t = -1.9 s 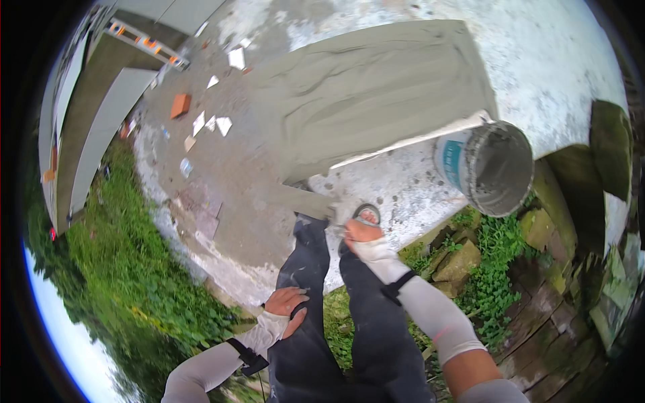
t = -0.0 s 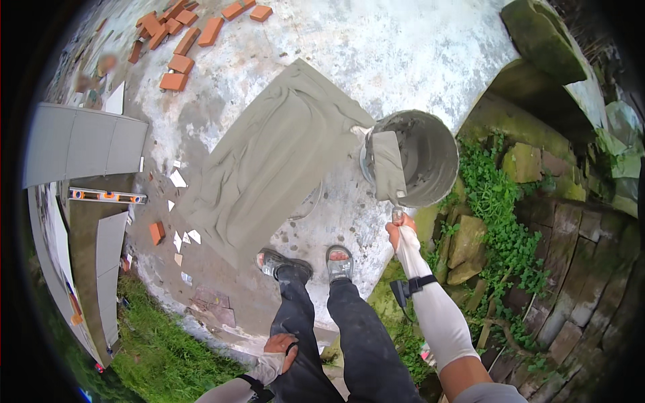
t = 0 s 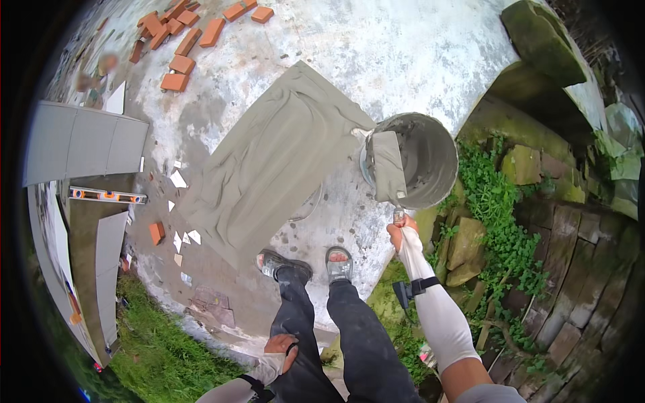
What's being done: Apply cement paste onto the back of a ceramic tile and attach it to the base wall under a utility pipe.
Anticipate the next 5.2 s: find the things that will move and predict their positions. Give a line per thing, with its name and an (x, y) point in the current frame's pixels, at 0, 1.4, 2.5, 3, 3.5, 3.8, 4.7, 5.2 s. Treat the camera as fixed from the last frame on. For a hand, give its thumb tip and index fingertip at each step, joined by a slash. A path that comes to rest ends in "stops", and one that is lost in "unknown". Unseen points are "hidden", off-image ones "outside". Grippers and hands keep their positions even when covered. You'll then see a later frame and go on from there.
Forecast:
plastering trowel: (389, 171) (260, 258) (227, 240) (240, 168) (239, 197) (292, 99) (323, 113) (258, 231)
left hand: (296, 349)/(296, 342) (275, 344)/(271, 334) (260, 340)/(259, 335) (254, 338)/(253, 332) (249, 334)/(249, 329) (254, 333)/(253, 328) (281, 305)/(277, 298) (298, 350)/(295, 343)
right hand: (389, 223)/(395, 218) (297, 288)/(309, 285) (248, 264)/(259, 270) (256, 195)/(263, 209) (264, 222)/(272, 211) (322, 129)/(334, 117) (357, 131)/(367, 139) (295, 239)/(304, 235)

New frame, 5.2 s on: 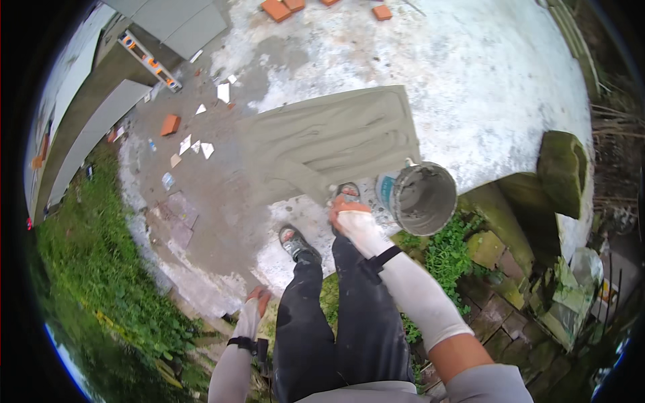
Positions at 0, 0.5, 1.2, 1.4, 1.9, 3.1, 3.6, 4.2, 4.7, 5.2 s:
plastering trowel: (310, 184) (408, 164) (400, 172) (432, 163) (424, 151) (414, 199) (423, 228) (410, 214) (410, 214) hidden
left hand: (268, 294)/(266, 287) (260, 306)/(258, 302) (259, 309)/(256, 305) (272, 299)/(269, 294) (313, 269)/(309, 262) (279, 281)/(275, 276) (255, 260)/(249, 257) (248, 206)/(247, 207) (243, 202)/(243, 209) (243, 207)/(249, 211)
right hand: (338, 206)/(343, 207) (420, 188)/(420, 197) (419, 201)/(423, 202) (447, 192)/(451, 195) (430, 177)/(431, 183) (404, 232)/(405, 237) (420, 280)/(427, 267) (417, 270)/(422, 265) (412, 263)/(410, 264) (415, 85)/(409, 85)

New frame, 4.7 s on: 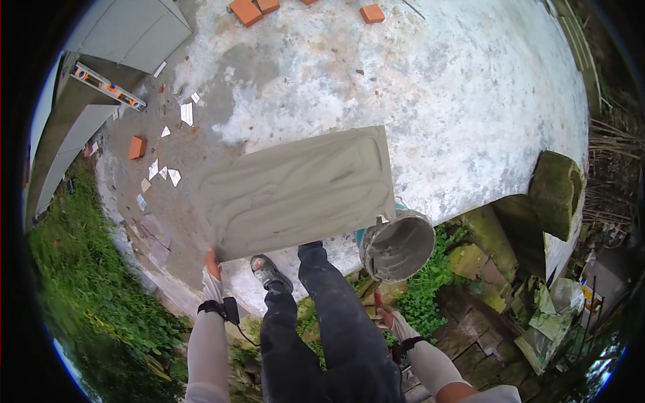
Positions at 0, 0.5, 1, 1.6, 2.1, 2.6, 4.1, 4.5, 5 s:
large cement-coated ceramic tile: (298, 191) (295, 193) (284, 215) (72, 254) (57, 275) (49, 256) hidden hidden hidden
left hand: (208, 249)/(211, 249) (209, 251)/(217, 250) (164, 308)/(176, 297) unknown
right hand: (379, 309)/(378, 308) (398, 125)/(392, 119) (415, 105)/(409, 126) unknown

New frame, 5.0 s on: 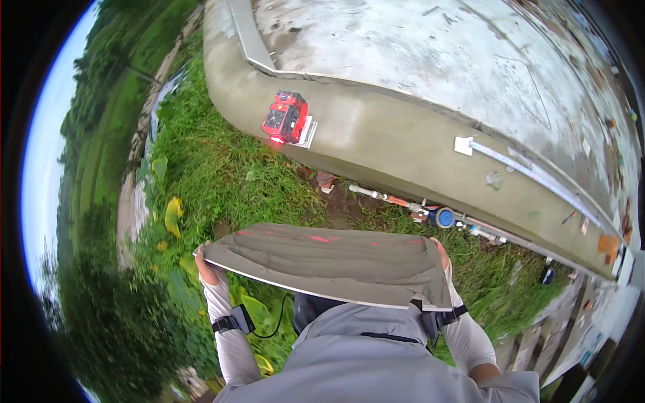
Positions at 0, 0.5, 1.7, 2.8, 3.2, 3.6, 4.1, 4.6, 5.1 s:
large cement-coated ceramic tile: (328, 264) (282, 212) (292, 197) (299, 211) (299, 209) (296, 207) (296, 203) (306, 208) (307, 207)
long leafy grass stem: hidden hidden (344, 172) (344, 172) (334, 166) (312, 153) hidden hidden hidden
left hand: (198, 252)/(206, 246) (201, 203)/(206, 199) (226, 189)/(228, 185) (240, 203)/(241, 199) (242, 202)/(242, 199) (243, 201)/(243, 199) (244, 195)/(243, 194) (237, 196)/(237, 194) (239, 197)/(238, 195)
right hand: (430, 241)/(423, 240) (348, 212)/(341, 208) (346, 200)/(341, 197) (340, 183)/(340, 179) (339, 178)/(342, 174) (278, 180)/(272, 168) (235, 224)/(234, 219) (340, 209)/(341, 210) (331, 223)/(338, 219)

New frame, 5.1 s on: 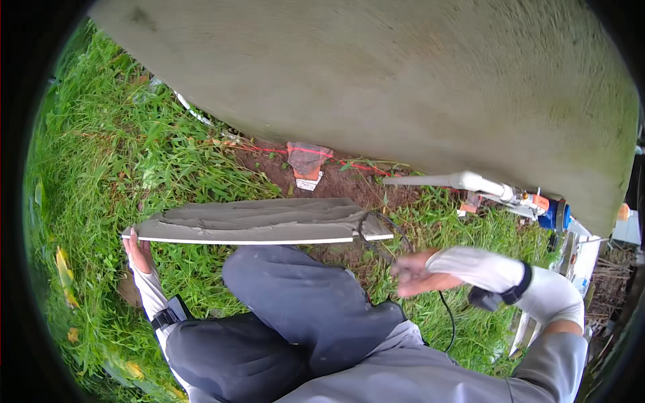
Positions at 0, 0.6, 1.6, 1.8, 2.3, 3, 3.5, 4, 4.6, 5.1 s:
large cement-coated ceramic tile: (264, 222) (261, 223) (271, 227) (277, 218) (270, 160) (285, 146) (282, 143) (288, 135) (282, 136) (289, 142)
left hand: (130, 232)/(129, 226) (129, 234)/(129, 226) (123, 235)/(126, 226) (99, 227)/(103, 219) (83, 180)/(90, 175) (103, 145)/(107, 142) (109, 129)/(111, 129) (123, 129)/(113, 112) stops
right hand: (406, 285)/(409, 266) (430, 263)/(435, 252) (367, 206)/(348, 203) (377, 201)/(357, 196) (384, 170)/(362, 163) (390, 168)/(371, 162) (390, 171)/(372, 166) (389, 172)/(366, 166) (401, 185)/(394, 183) (395, 162)/(388, 166)

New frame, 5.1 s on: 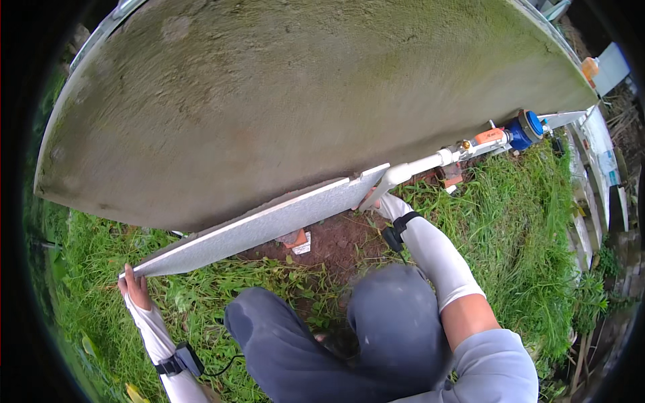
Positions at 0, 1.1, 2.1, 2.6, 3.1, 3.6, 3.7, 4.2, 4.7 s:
large cement-coated ceramic tile: (264, 226) (291, 208) (337, 193) (351, 185) (359, 185) (371, 190) stops
left hand: (138, 276)/(122, 263) (122, 271)/(121, 270) (174, 226)/(172, 225) (197, 215)/(182, 209) (213, 211)/(188, 208) (212, 208)/(193, 207) (211, 208)/(191, 208) (214, 212)/(205, 211) (214, 218)/(192, 212)
right hand: (356, 190)/(355, 196) (384, 179)/(372, 179) (419, 178)/(405, 180) (429, 177)/(412, 181) (438, 176)/(418, 181) (442, 175)/(422, 179) (443, 176)/(422, 179) (434, 179)/(425, 181) (435, 180)/(423, 180)

